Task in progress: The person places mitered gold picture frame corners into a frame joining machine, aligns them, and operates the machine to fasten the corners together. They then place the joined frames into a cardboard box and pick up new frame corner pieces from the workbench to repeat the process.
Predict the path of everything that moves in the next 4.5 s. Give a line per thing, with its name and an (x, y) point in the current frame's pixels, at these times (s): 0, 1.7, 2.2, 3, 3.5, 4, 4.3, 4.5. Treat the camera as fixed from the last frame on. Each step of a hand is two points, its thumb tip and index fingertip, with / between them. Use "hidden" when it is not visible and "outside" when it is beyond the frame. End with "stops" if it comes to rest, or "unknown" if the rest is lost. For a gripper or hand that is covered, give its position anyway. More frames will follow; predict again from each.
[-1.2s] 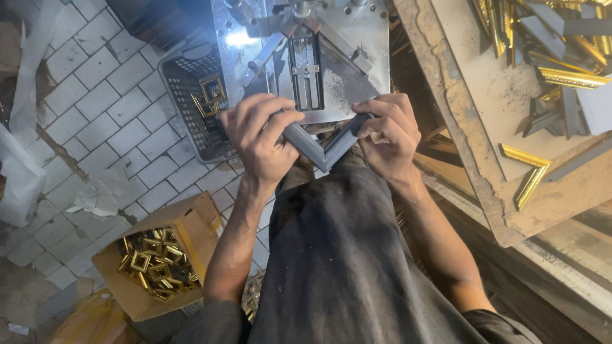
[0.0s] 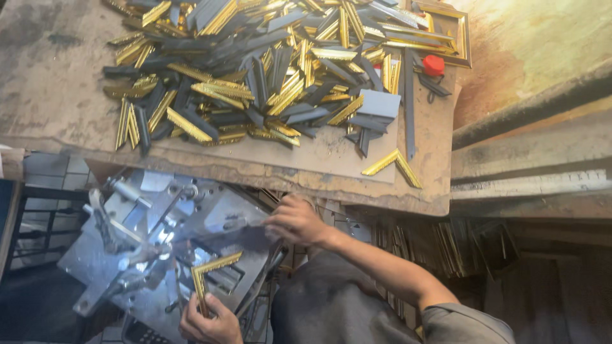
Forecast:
left hand: (206, 296)/(193, 300) (181, 274)/(169, 281) (185, 304)/(178, 306) (186, 332)/(195, 297) outside/(180, 312) outside/(195, 317) outside/(211, 317) outside
right hand: (271, 229)/(266, 222) (335, 41)/(336, 28) (367, 41)/(360, 47) (415, 257)/(406, 255) (435, 258)/(426, 258) (390, 247)/(383, 251) (351, 237)/(348, 242) (299, 242)/(297, 245)

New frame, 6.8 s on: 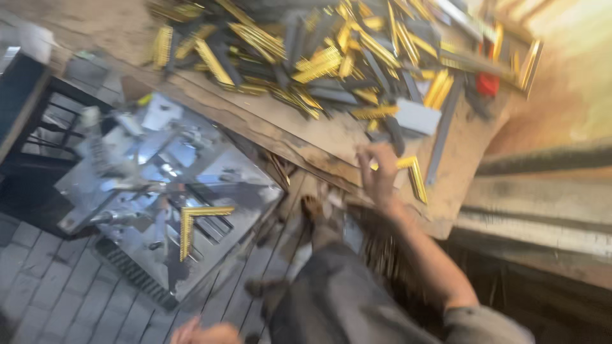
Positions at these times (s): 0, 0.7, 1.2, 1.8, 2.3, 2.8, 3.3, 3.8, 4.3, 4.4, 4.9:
short gold molding strip: hidden (344, 165) (273, 216) (179, 238) (179, 212) stops
short gold molding strip: hidden hidden hidden (194, 212) (230, 208) (204, 188) stops
right hand: (358, 152)/(358, 149) (358, 177)/(354, 164) (389, 147)/(378, 139) (214, 217)/(206, 208) (247, 203)/(244, 192) (222, 190)/(213, 186) (219, 196)/(212, 190) stops

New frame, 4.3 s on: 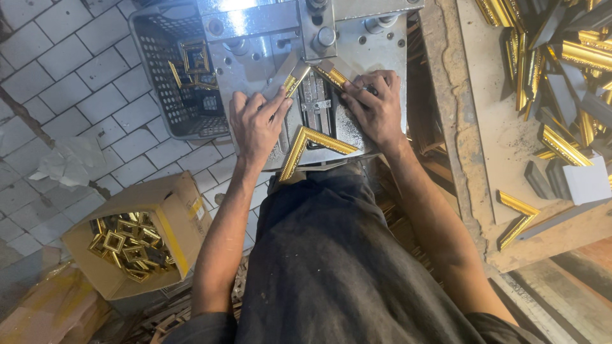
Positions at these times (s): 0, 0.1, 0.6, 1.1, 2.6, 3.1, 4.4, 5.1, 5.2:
gold L-shaped frame corner: (309, 141) (309, 141) (309, 141) (309, 141) (316, 145) (293, 102) (323, 94) (339, 103) (338, 103)
short gold molding strip: (295, 81) (295, 81) (295, 80) (294, 83) (316, 85) (332, 72) (316, 146) (302, 124) (303, 126)
short gold molding strip: (333, 76) (333, 77) (333, 76) (333, 77) (352, 99) (330, 120) (340, 136) (294, 84) (295, 83)
left hand: (292, 103)/(286, 89) (292, 104)/(286, 90) (294, 105)/(286, 89) (289, 102)/(284, 95) (297, 140)/(297, 132) (280, 118)/(290, 104) (303, 149)/(298, 127) (286, 118)/(290, 105) (287, 119)/(290, 105)
right hand: (346, 97)/(346, 85) (345, 97)/(346, 85) (342, 97)/(340, 86) (339, 98)/(341, 86) (351, 128)/(354, 119) (347, 116)/(339, 100) (340, 119)/(352, 115) (347, 115)/(341, 97) (347, 113)/(341, 96)

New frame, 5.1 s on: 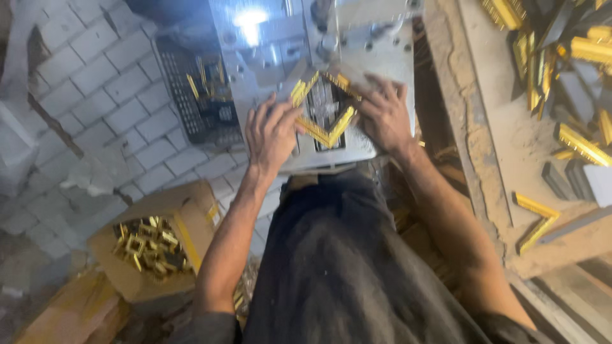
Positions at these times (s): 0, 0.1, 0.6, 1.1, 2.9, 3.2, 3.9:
gold L-shaped frame corner: (346, 107) (345, 107) (345, 106) (307, 112) hidden hidden hidden
short gold molding strip: (312, 129) (312, 130) (312, 129) (300, 158) hidden hidden hidden
short gold molding strip: (303, 90) (304, 90) (303, 87) (272, 125) hidden hidden hidden
left hand: (295, 123)/(300, 110) (297, 124)/(299, 111) (296, 123)/(299, 109) (290, 163)/(277, 143) (269, 145)/(261, 130) (352, 145)/(351, 129) (292, 133)/(293, 119)
right hand: (355, 119)/(349, 102) (355, 117)/(349, 101) (355, 116)/(349, 100) (361, 101)/(361, 75) unknown

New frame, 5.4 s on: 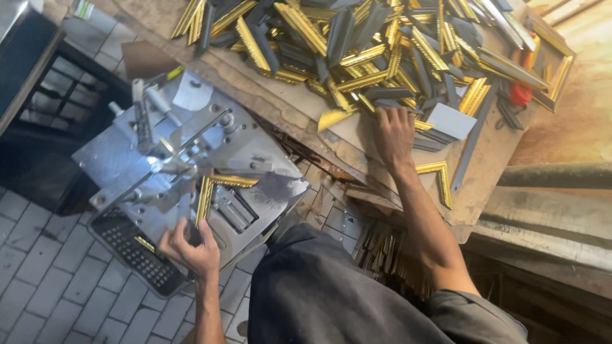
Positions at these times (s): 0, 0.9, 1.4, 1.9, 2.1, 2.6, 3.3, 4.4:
short gold molding strip: (204, 200) (221, 239) (221, 239) (221, 239) (221, 239) (221, 239) (221, 230) (199, 194)
short gold molding strip: (234, 181) (234, 181) (234, 181) (234, 181) (234, 181) (234, 181) (256, 216) (235, 216)
short gold molding strip: hidden (224, 231) (186, 234) (201, 200) (202, 192) (206, 194) (261, 169) (234, 172)
short gold molding strip: hidden (357, 135) (215, 184) (249, 182) (225, 173) (232, 174) (285, 188) (249, 202)
left hand: (199, 220)/(179, 220) (234, 236)/(220, 232) (196, 243)/(185, 236) (206, 220)/(200, 208) (208, 209)/(196, 201) (213, 212)/(201, 204) (234, 244)/(232, 234) (209, 224)/(212, 209)
right hand: (379, 118)/(378, 103) (365, 154)/(367, 152) (244, 191)/(233, 180) (268, 187)/(262, 184) (243, 173)/(240, 172) (251, 178)/(241, 176) (274, 207)/(281, 204) (259, 188)/(242, 180)

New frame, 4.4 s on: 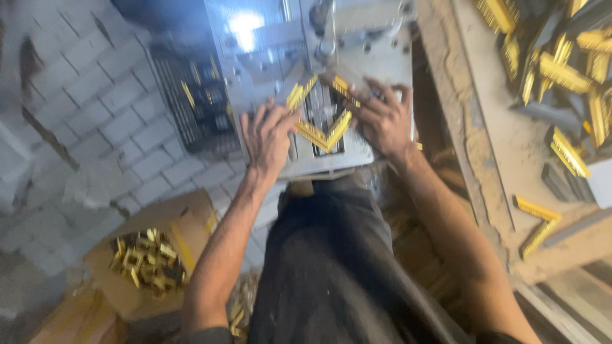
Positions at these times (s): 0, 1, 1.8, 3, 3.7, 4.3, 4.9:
short gold molding strip: (300, 94) (337, 129) (245, 164) hidden hidden hidden hidden
short gold molding strip: (311, 134) (338, 88) (205, 157) hidden hidden hidden hidden
short gold molding strip: (342, 89) (309, 133) (203, 179) hidden hidden hidden hidden
short gold molding strip: (338, 131) (298, 93) (243, 193) hidden hidden hidden hidden
short gold molding strip: hidden hidden hidden (392, 186) (298, 133) (300, 88) (300, 91)
short gold molding strip: hidden hidden hidden hidden (556, 164) (357, 122) (338, 87)
left hand: (288, 128)/(299, 116) (288, 123)/(295, 114) (230, 198)/(228, 195) (382, 197)/(387, 170) (292, 152)/(287, 143) (297, 108)/(290, 96) (298, 113)/(291, 101)
right hand: (353, 121)/(345, 103) (349, 119)/(349, 108) (353, 104)/(366, 73) (408, 190)/(410, 180) (536, 180)/(544, 171) (367, 157)/(370, 139) (353, 102)/(351, 96)

